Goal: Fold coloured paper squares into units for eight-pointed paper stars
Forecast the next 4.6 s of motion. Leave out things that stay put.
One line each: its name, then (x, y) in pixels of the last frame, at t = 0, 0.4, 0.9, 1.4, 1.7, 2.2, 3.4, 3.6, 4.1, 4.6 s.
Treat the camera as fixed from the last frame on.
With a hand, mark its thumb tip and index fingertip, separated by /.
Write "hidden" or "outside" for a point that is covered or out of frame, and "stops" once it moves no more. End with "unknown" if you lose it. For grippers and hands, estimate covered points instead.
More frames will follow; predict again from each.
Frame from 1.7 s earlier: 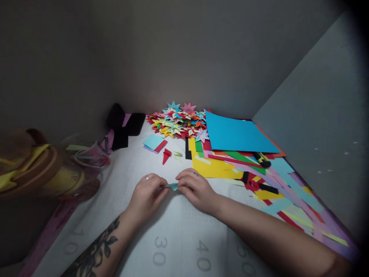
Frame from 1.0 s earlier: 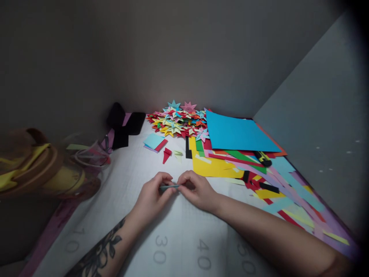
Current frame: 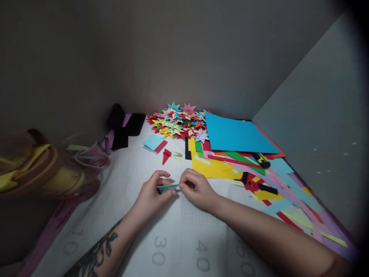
light blue folded paper unit: (168, 187) (168, 188) (164, 185) (167, 185) (167, 185) (166, 187) (174, 179) (179, 179) (178, 179) (182, 186)
right hand: (182, 185)/(183, 189) (180, 188)/(180, 192) (181, 187)/(176, 188) (178, 187)/(174, 189) (179, 186)/(178, 187) (179, 188)/(180, 187) (179, 186)/(176, 181) (177, 186)/(180, 184) (181, 183)/(181, 183) (178, 187)/(180, 188)

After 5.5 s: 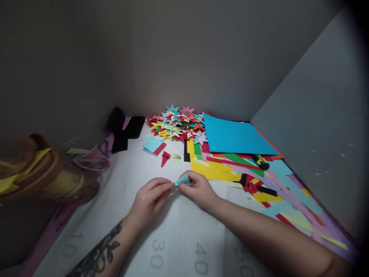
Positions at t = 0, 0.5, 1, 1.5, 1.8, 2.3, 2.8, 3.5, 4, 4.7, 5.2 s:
light blue folded paper unit: (182, 181) (182, 183) (180, 185) (179, 184) (181, 185) (182, 186) (182, 184) (194, 165) (185, 176) (183, 177) (182, 181)
left hand: (167, 190)/(176, 186) (168, 193)/(177, 189) (168, 192)/(177, 190) (167, 190)/(170, 192) (169, 191)/(168, 193) (169, 190)/(167, 190) (172, 186)/(170, 185) (183, 180)/(179, 175) (181, 180)/(181, 183) (181, 178)/(180, 181) (177, 179)/(178, 178)
right hand: (179, 186)/(180, 185) (177, 188)/(176, 183) (180, 179)/(182, 183) (176, 186)/(178, 183) (177, 189)/(177, 183) (177, 187)/(179, 180) (188, 173)/(192, 168) (189, 170)/(194, 161) (183, 180)/(185, 172) (184, 180)/(187, 179) (188, 180)/(188, 177)

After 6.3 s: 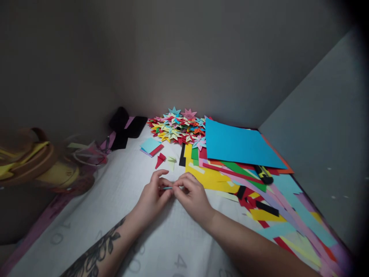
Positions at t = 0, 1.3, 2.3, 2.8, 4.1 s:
light blue folded paper unit: (168, 188) (166, 178) (173, 184) (173, 184) (171, 187)
left hand: (172, 189)/(169, 174) (161, 174)/(157, 170) (166, 184)/(171, 180) (170, 186)/(169, 189) (167, 185)/(168, 186)
right hand: (176, 186)/(174, 189) (185, 177)/(185, 184) (179, 183)/(174, 179) (177, 180)/(178, 182) (174, 184)/(172, 186)

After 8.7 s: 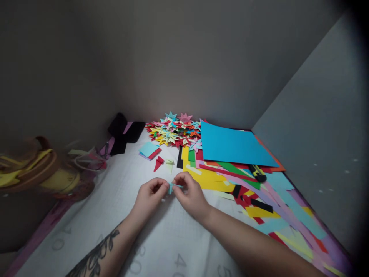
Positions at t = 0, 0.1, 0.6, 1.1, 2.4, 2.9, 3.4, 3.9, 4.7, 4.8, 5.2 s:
light blue folded paper unit: (171, 188) (172, 187) (171, 190) (172, 185) (169, 194) (165, 196) (170, 154) (167, 152) hidden hidden hidden
left hand: (169, 184)/(168, 190) (169, 183)/(168, 190) (171, 185)/(169, 190) (168, 183)/(167, 188) (165, 188)/(167, 194) (163, 188)/(163, 193) (145, 170)/(146, 173) (157, 180)/(159, 184) (161, 188)/(163, 189) stops
right hand: (175, 186)/(175, 182) (175, 186)/(174, 184) (175, 185)/(172, 187) (180, 178)/(179, 176) (172, 190)/(173, 184) (171, 190)/(171, 187) (173, 152)/(172, 151) (170, 153)/(169, 150) (145, 159)/(150, 156) (147, 158)/(150, 156) (151, 161)/(150, 156)

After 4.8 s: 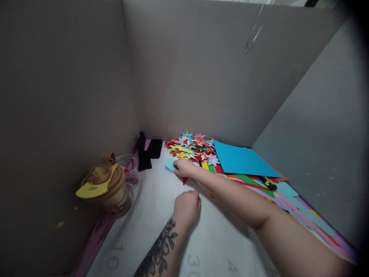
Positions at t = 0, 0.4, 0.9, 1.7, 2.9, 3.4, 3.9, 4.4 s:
light blue paper square: (170, 164) (170, 164) (170, 164) (176, 151) (166, 184) (162, 182) (164, 180) (165, 181)
left hand: (197, 198)/(197, 200) (197, 199)/(197, 201) (196, 198)/(196, 200) (192, 191)/(193, 193) (162, 181)/(161, 177) (159, 178)/(157, 171) (172, 187)/(167, 178) (171, 188)/(168, 179)
right hand: (175, 172)/(176, 169) (178, 175)/(175, 170) (183, 157)/(182, 156) (188, 154)/(187, 157) (216, 195)/(216, 199) (214, 196)/(215, 200) stops

